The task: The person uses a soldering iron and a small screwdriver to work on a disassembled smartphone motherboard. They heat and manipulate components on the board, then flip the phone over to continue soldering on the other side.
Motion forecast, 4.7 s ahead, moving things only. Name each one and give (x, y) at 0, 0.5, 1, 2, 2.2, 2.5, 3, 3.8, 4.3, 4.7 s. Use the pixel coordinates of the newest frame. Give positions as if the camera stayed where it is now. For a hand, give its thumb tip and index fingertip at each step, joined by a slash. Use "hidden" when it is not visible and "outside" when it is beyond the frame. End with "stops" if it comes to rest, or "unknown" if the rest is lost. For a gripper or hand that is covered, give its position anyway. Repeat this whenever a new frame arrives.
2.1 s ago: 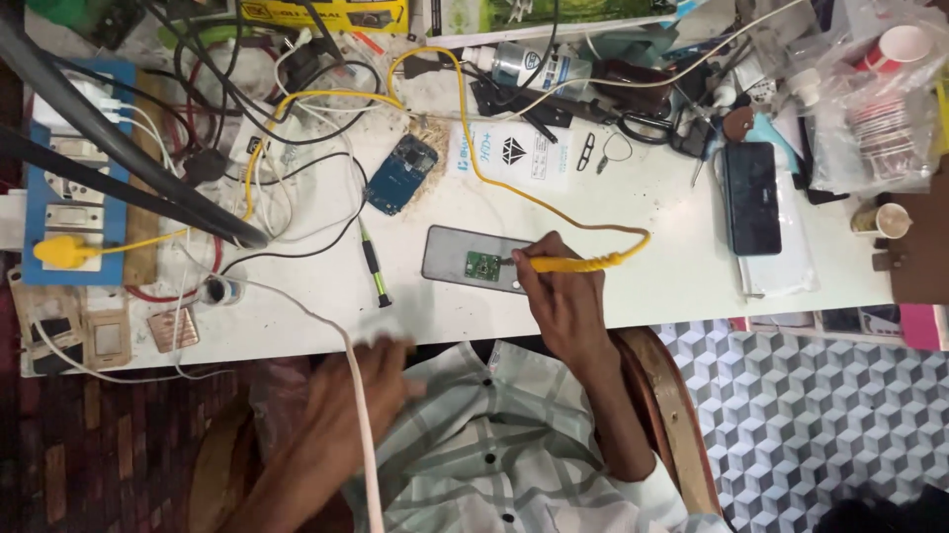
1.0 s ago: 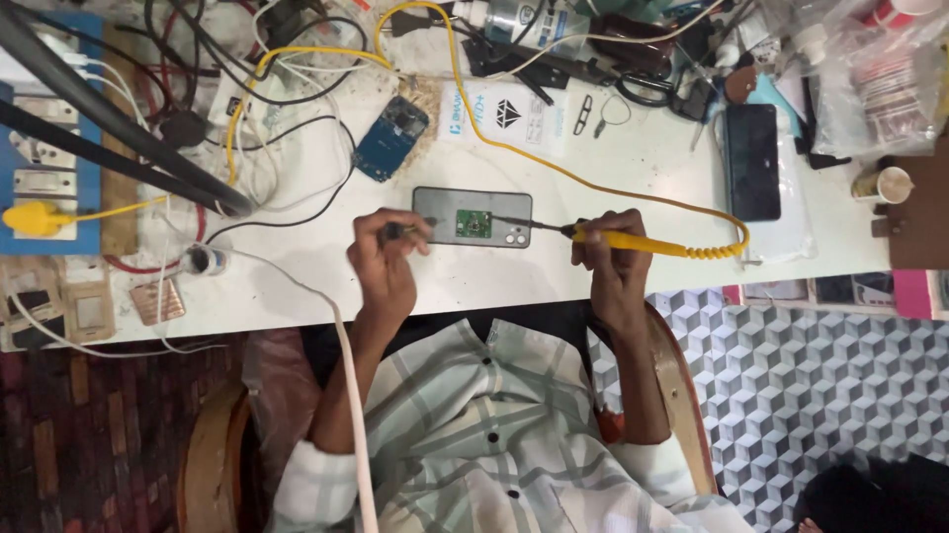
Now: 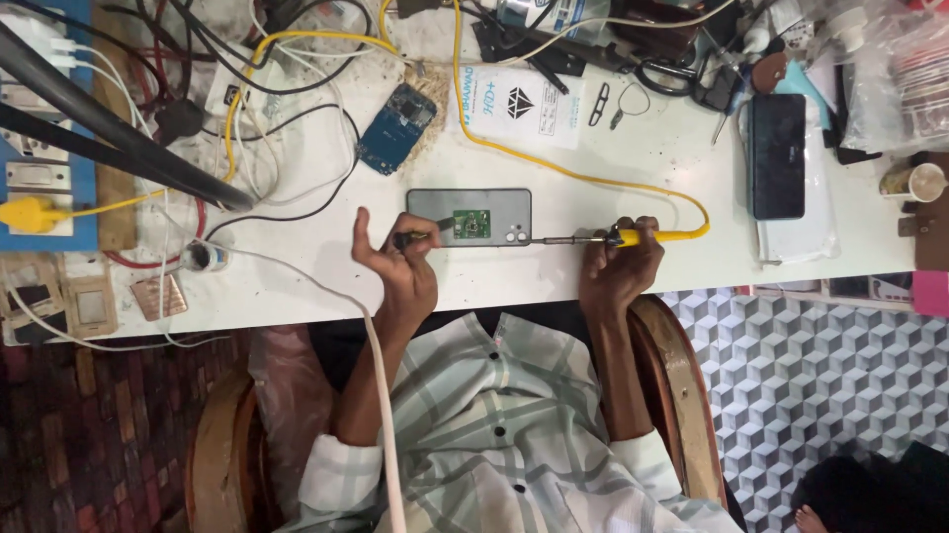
yellow soldering iron: (623, 237) (608, 234) (600, 227) (601, 226) (603, 228) (602, 230) (596, 241) stops
left hand: (416, 236)/(373, 208) (422, 229)/(408, 189) (410, 235)/(386, 189) (410, 233)/(373, 191) (411, 238)/(369, 194) (412, 237)/(365, 195) (413, 231)/(366, 186) (402, 231)/(357, 186) (394, 229)/(345, 191) (420, 236)/(362, 207)
right hand: (648, 225)/(638, 224) (630, 220)/(616, 231) (618, 212)/(605, 222) (611, 212)/(604, 218) (610, 213)/(602, 222) (608, 216)/(600, 227) (600, 225)/(592, 234) stops

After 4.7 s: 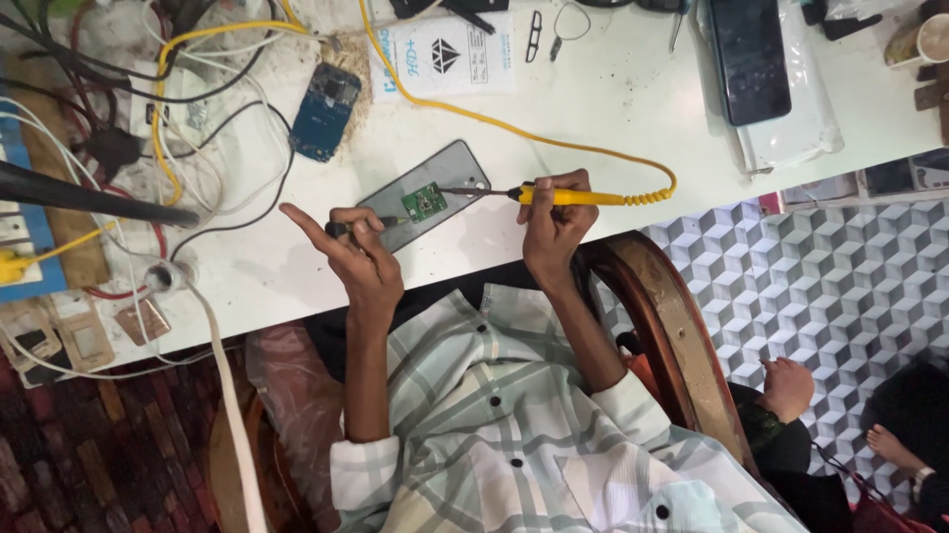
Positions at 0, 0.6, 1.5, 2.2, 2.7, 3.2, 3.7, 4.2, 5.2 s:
left hand: (358, 222)/(288, 206) (354, 220)/(285, 200) (355, 221)/(296, 192) (358, 224)/(303, 194) (352, 222)/(291, 194) (355, 223)/(293, 193) (357, 221)/(297, 191) (361, 223)/(302, 191) (365, 225)/(321, 190)
right hand: (544, 178)/(544, 189) (559, 173)/(550, 184) (556, 167)/(548, 178) (549, 174)/(545, 186) (562, 177)/(557, 191) (563, 177)/(555, 191) (563, 177)/(555, 191) (555, 185)/(553, 203) (542, 172)/(547, 193)

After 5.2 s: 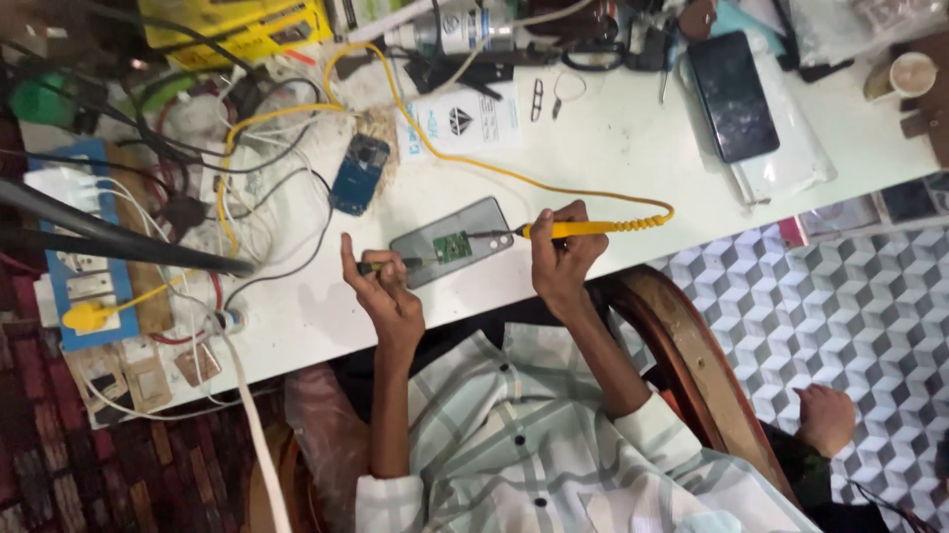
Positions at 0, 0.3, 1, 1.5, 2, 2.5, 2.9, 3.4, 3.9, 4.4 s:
yellow soldering iron: (556, 230) (545, 221) (527, 224) (544, 233) (561, 256) (552, 254) (565, 263) (587, 247) stops
small green and black screwdriver: (396, 265) (399, 271) (408, 266) (418, 274) (411, 270) (412, 275) (410, 269) (413, 272) (408, 264) (413, 264)
left hand: (384, 264)/(346, 234) (392, 276)/(354, 248) (408, 281)/(375, 251) (414, 286)/(378, 253) (413, 279)/(371, 259) (407, 282)/(367, 260) (402, 278)/(358, 252) (406, 280)/(361, 255) (395, 270)/(354, 240) (404, 270)/(371, 236)
right hand: (544, 210)/(549, 228) (525, 205)/(533, 224) (519, 221)/(503, 205) (523, 216)/(529, 230) (555, 236)/(556, 253) (544, 235)/(549, 250) (561, 244)/(564, 254) (595, 230)/(584, 244) stops

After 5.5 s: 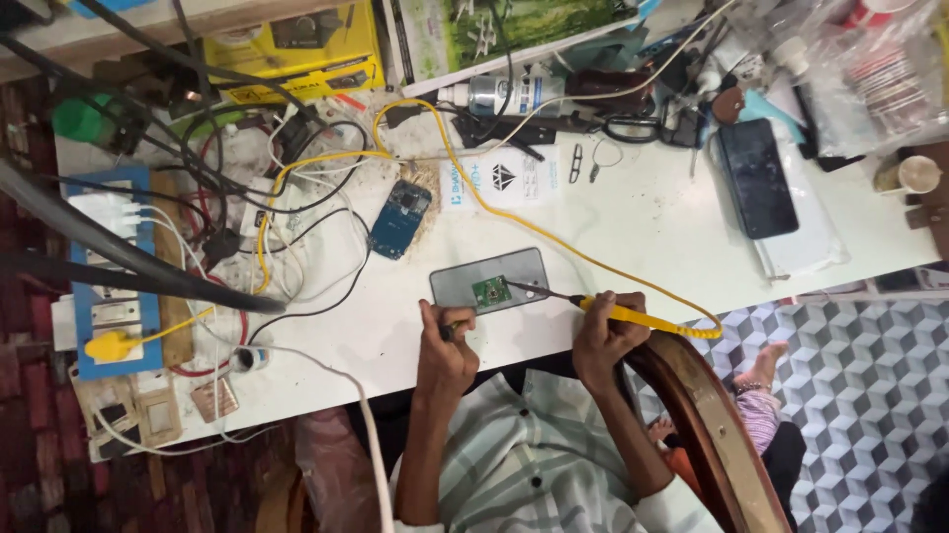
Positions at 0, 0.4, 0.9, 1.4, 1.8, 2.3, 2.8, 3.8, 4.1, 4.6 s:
yellow soldering iron: (608, 309) (581, 302) (583, 308) (579, 279) (579, 255) (574, 268) (591, 287) (598, 329) (612, 320) (612, 307)
small green and black screwdriver: (458, 321) (453, 318) (455, 325) (473, 335) (433, 308) (447, 318) (461, 329) (447, 323) (449, 321) (457, 323)
left hand: (456, 326)/(424, 299) (451, 319)/(423, 295) (458, 330)/(453, 303) (470, 341)/(467, 307) (435, 311)/(420, 273) (442, 292)/(463, 256) (438, 338)/(453, 305) (450, 323)/(444, 293) (452, 321)/(447, 294) (454, 324)/(458, 300)
right hand: (609, 290)/(602, 304) (563, 287)/(567, 282) (563, 293)/(568, 278) (557, 274)/(553, 263) (546, 264)/(560, 266) (532, 276)/(544, 273) (561, 275)/(572, 280) (589, 306)/(591, 321) (614, 306)/(609, 314) (614, 293)/(612, 305)

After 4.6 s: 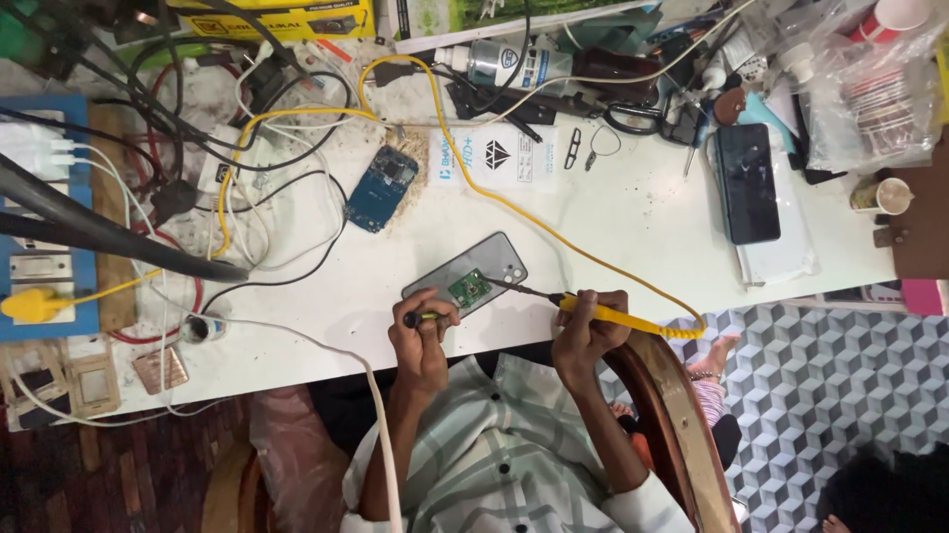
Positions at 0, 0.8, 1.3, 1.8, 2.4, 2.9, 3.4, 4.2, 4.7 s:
yellow soldering iron: (587, 308) (597, 313) (608, 302) (608, 302) (604, 292) (602, 291) (599, 289) (564, 281) (556, 285)
small green and black screwdriver: (429, 315) (441, 325) (438, 322) (425, 306) (399, 308) (410, 290) (416, 293) (414, 300) (406, 299)
left hand: (426, 317)/(431, 291) (428, 334)/(433, 292) (445, 310)/(450, 267) (455, 307)/(443, 261) (401, 315)/(387, 306) (397, 288)/(397, 267) (407, 294)/(410, 280) (414, 301)/(421, 288) (399, 297)/(404, 279)
right hand: (591, 295)/(587, 306) (612, 305)/(598, 309) (622, 293)/(606, 297) (621, 289)/(605, 295) (622, 285)/(604, 293) (619, 280)/(602, 290) (609, 276)/(598, 290) (554, 263)/(558, 276) (530, 272)/(540, 254)

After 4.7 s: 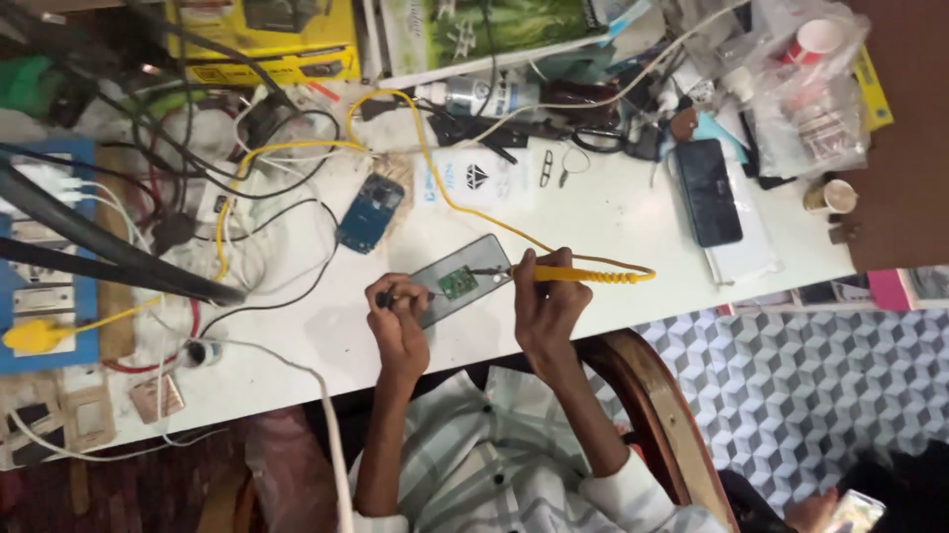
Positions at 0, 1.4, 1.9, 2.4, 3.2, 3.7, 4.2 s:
yellow soldering iron: (546, 272) (577, 280) (574, 290) (551, 298) (543, 291) (542, 279) (524, 288)
right hand: (521, 262)/(529, 244) (585, 264)/(579, 282) (580, 270)/(577, 286) (526, 284)/(536, 281) (522, 276)/(522, 265) (521, 274)/(517, 255) (498, 274)/(502, 279)

